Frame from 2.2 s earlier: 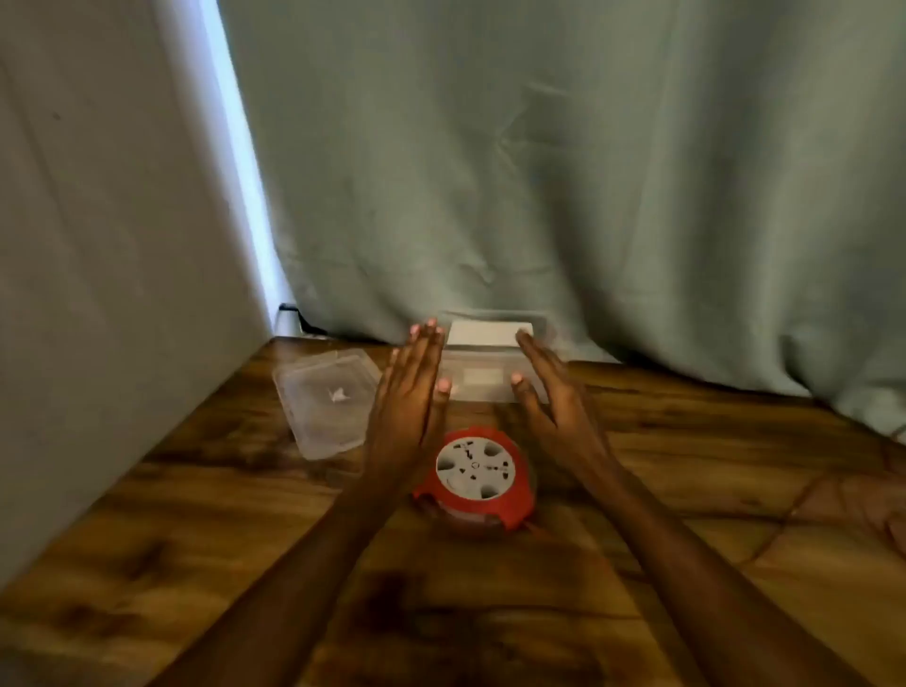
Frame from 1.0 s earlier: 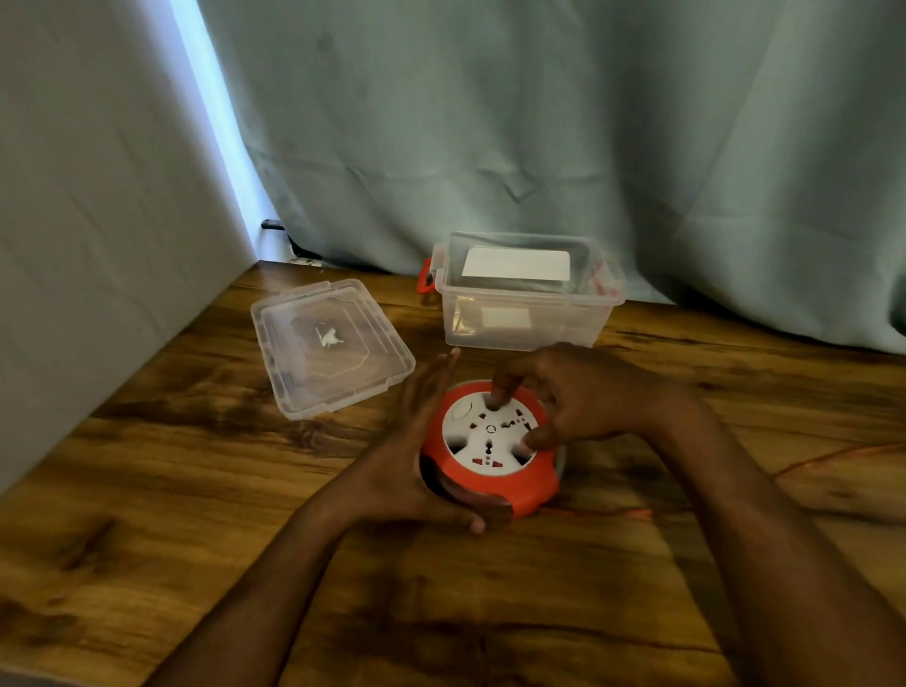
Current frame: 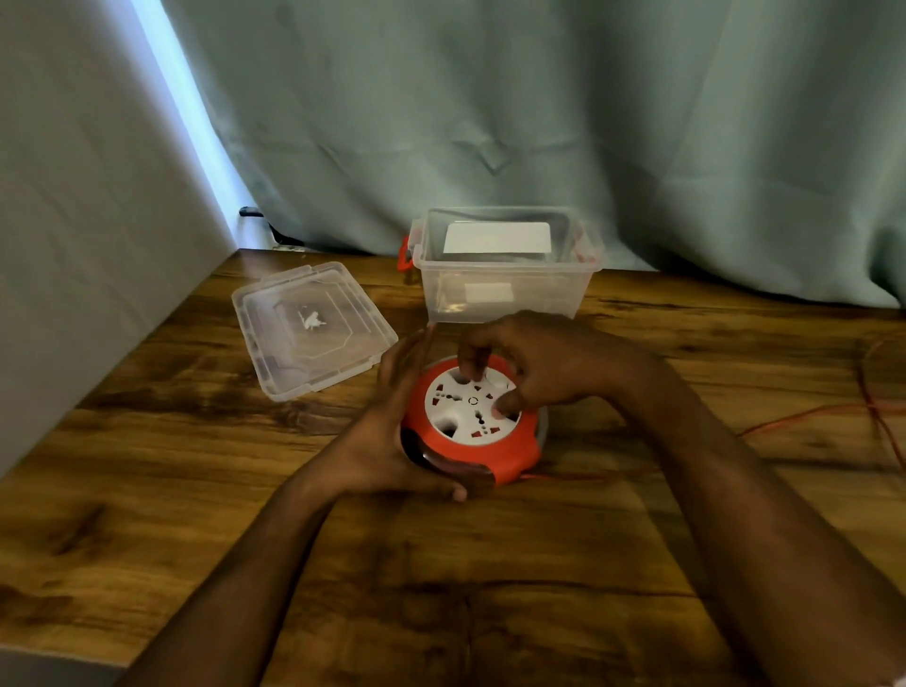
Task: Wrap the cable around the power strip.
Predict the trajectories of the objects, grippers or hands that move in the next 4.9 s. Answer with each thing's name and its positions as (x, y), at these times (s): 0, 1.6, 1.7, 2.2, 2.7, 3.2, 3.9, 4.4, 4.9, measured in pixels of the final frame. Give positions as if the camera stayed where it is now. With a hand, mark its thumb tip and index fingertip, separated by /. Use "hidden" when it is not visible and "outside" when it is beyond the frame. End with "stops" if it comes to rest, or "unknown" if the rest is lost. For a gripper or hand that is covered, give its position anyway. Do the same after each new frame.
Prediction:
red and white round power strip reel with cable: (474, 419) (491, 399) (490, 399) (496, 407) (488, 404) (487, 408) (498, 412) stops
left hand: (466, 492)/(434, 323) (461, 464)/(474, 354) (465, 456)/(478, 337) (465, 451)/(472, 332) (469, 447)/(469, 323) (462, 446)/(455, 304) (485, 460)/(476, 308) (483, 451)/(472, 307) (485, 449)/(477, 305)
right hand: (487, 411)/(462, 373) (509, 397)/(464, 338) (511, 400)/(469, 343) (517, 405)/(478, 347) (492, 408)/(518, 379) (471, 393)/(524, 397) (526, 395)/(496, 359) (509, 410)/(530, 381) (508, 386)/(512, 370)

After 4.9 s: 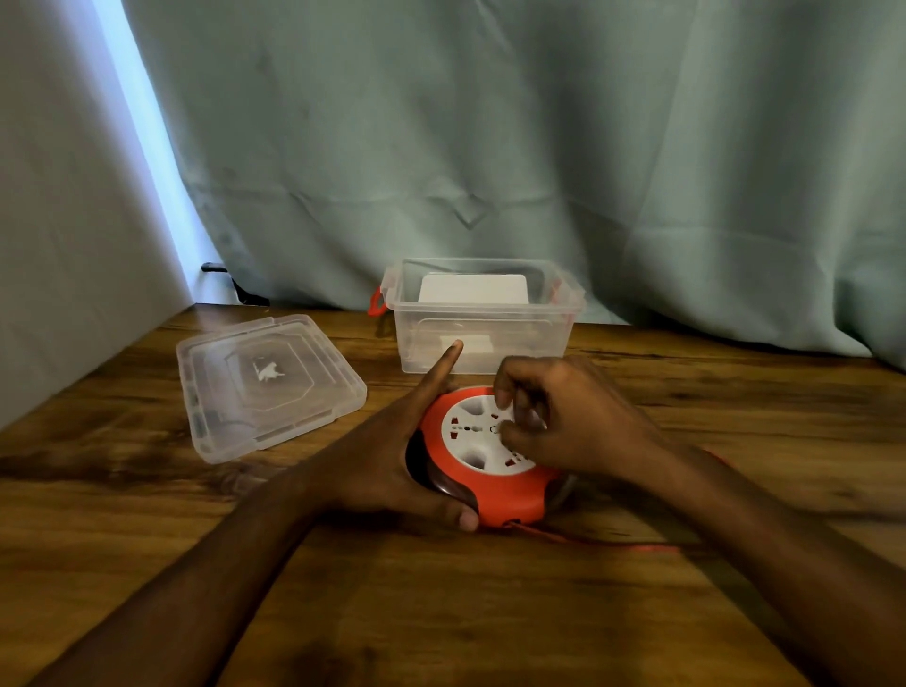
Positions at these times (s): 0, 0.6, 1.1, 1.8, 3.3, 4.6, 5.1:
left hand: (472, 512)/(457, 340) (462, 518)/(454, 343) (461, 520)/(460, 350) (467, 519)/(462, 350) (466, 519)/(467, 360) stops
right hand: (494, 434)/(499, 413) (528, 446)/(475, 410) (512, 472)/(506, 414) (497, 438)/(501, 426) (488, 463)/(541, 442) (521, 467)/(527, 407) (479, 460)/(540, 444)

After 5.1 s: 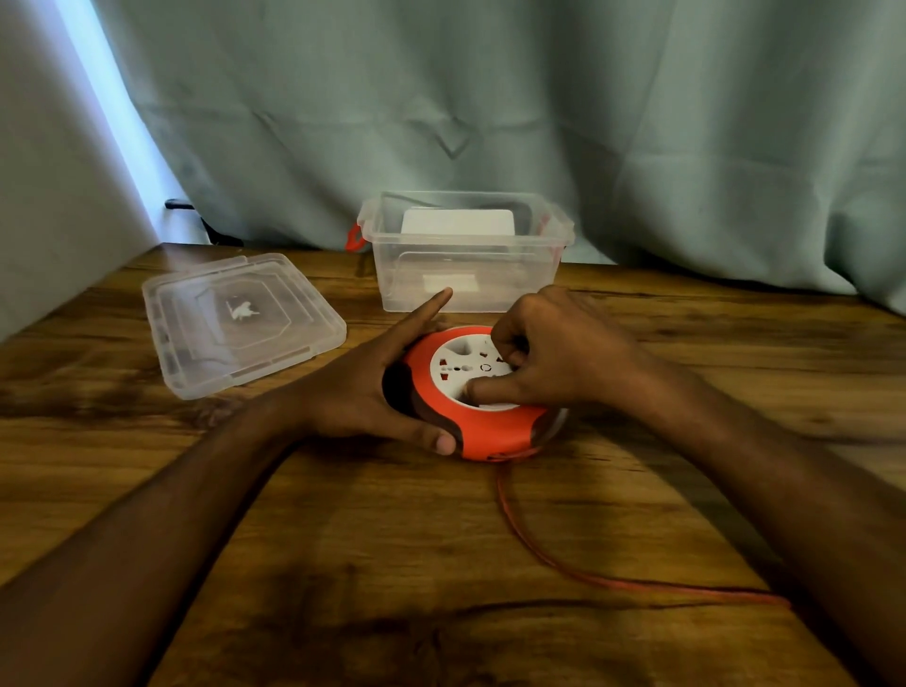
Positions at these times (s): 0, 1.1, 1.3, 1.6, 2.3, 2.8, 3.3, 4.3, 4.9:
red and white round power strip reel with cable: (481, 388) (453, 365) (452, 365) (452, 366) (456, 370) (480, 402) (481, 399) stops
left hand: (445, 441)/(449, 292) (431, 421)/(417, 295) (430, 419)/(419, 297) (435, 420)/(420, 296) (436, 428)/(426, 300) (430, 464)/(462, 325) (435, 458)/(452, 318) stops
right hand: (460, 391)/(523, 374) (484, 477)/(549, 462) (519, 460)/(551, 450) (520, 458)/(552, 459) (583, 376)/(560, 351) (513, 401)/(448, 325) (495, 414)/(490, 329) (461, 370)/(488, 368) (509, 393)/(472, 352)

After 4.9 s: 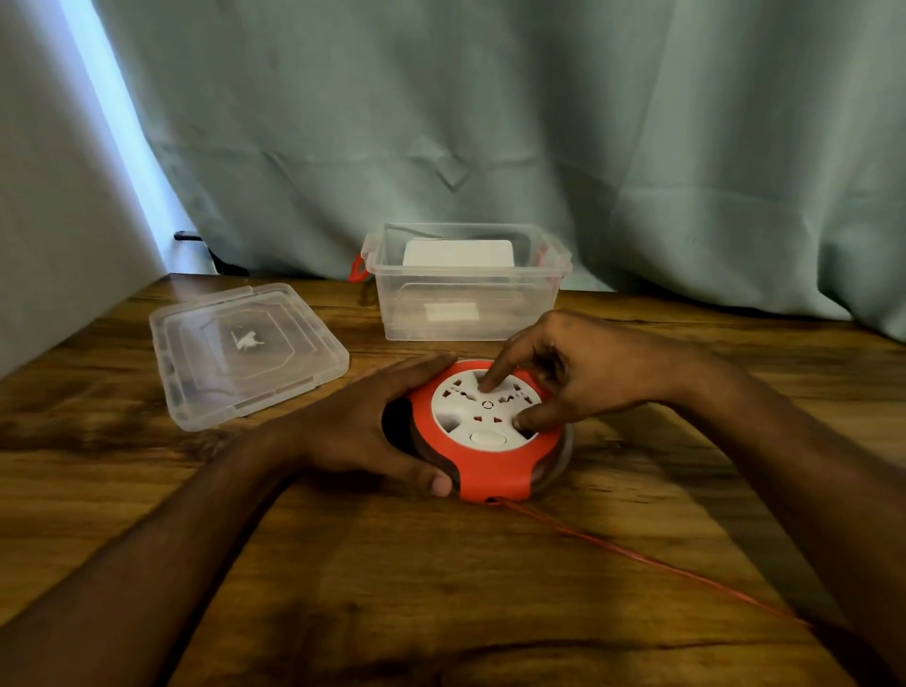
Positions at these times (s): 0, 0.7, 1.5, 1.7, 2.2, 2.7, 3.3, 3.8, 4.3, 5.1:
left hand: (442, 489)/(458, 353) (444, 494)/(460, 354) (452, 491)/(460, 340) (456, 485)/(461, 336) (455, 486)/(458, 332) (452, 490)/(452, 324) (456, 486)/(449, 324) (454, 486)/(447, 317) stops
right hand: (511, 423)/(473, 382) (476, 439)/(509, 404) (519, 419)/(486, 376) (506, 425)/(493, 365) (466, 411)/(511, 399) (519, 406)/(463, 319) (489, 434)/(489, 375) (507, 396)/(468, 364) (512, 416)/(464, 335) (470, 394)/(497, 386)

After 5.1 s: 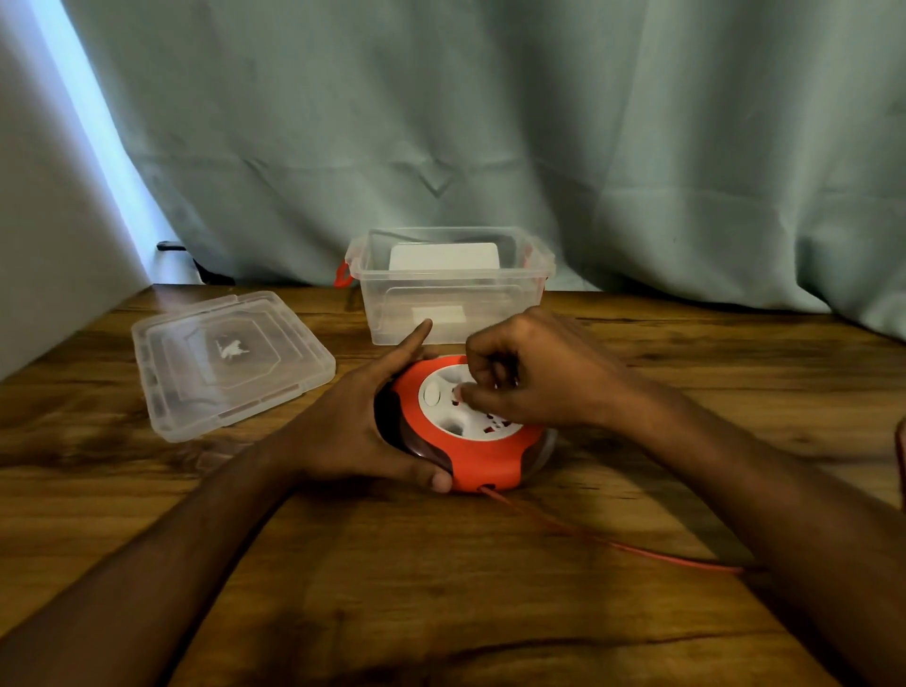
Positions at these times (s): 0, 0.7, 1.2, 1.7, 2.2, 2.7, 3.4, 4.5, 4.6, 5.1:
right hand: (456, 396)/(482, 387) (501, 411)/(467, 343) (495, 423)/(467, 349) (457, 415)/(492, 392) (507, 412)/(446, 353) (492, 433)/(460, 341) (509, 406)/(492, 367) (491, 439)/(491, 373) (483, 434)/(504, 386) (496, 403)/(432, 342)

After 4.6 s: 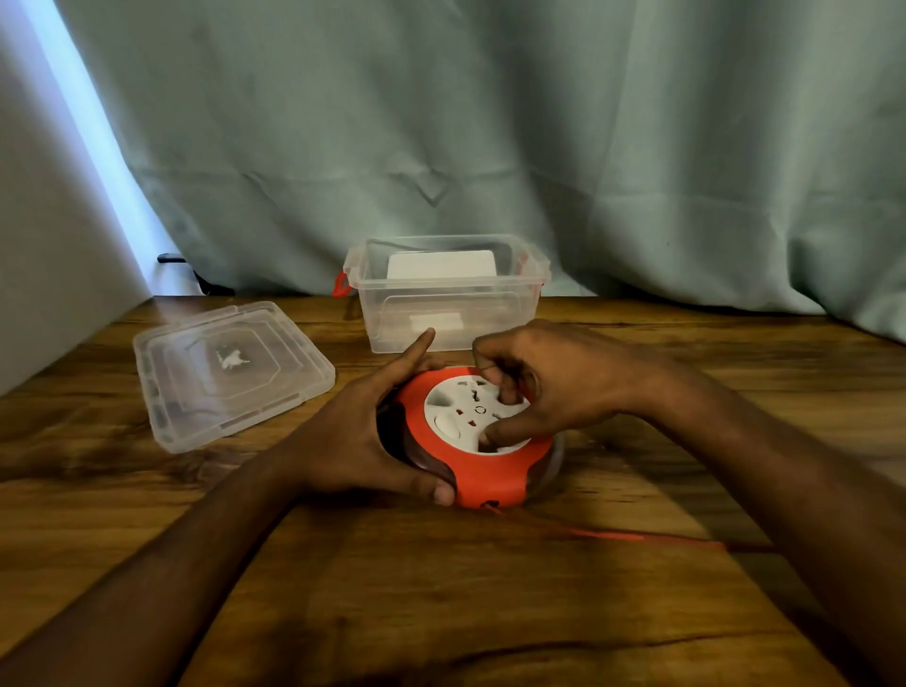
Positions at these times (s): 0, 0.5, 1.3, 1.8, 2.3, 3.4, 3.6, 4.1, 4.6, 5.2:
right hand: (481, 440)/(502, 392) (494, 409)/(430, 350) (492, 437)/(431, 335) (456, 426)/(496, 407) (503, 417)/(449, 353) (506, 421)/(469, 370) (507, 419)/(477, 366) (492, 440)/(501, 387) (471, 421)/(499, 407) (480, 428)/(440, 371)

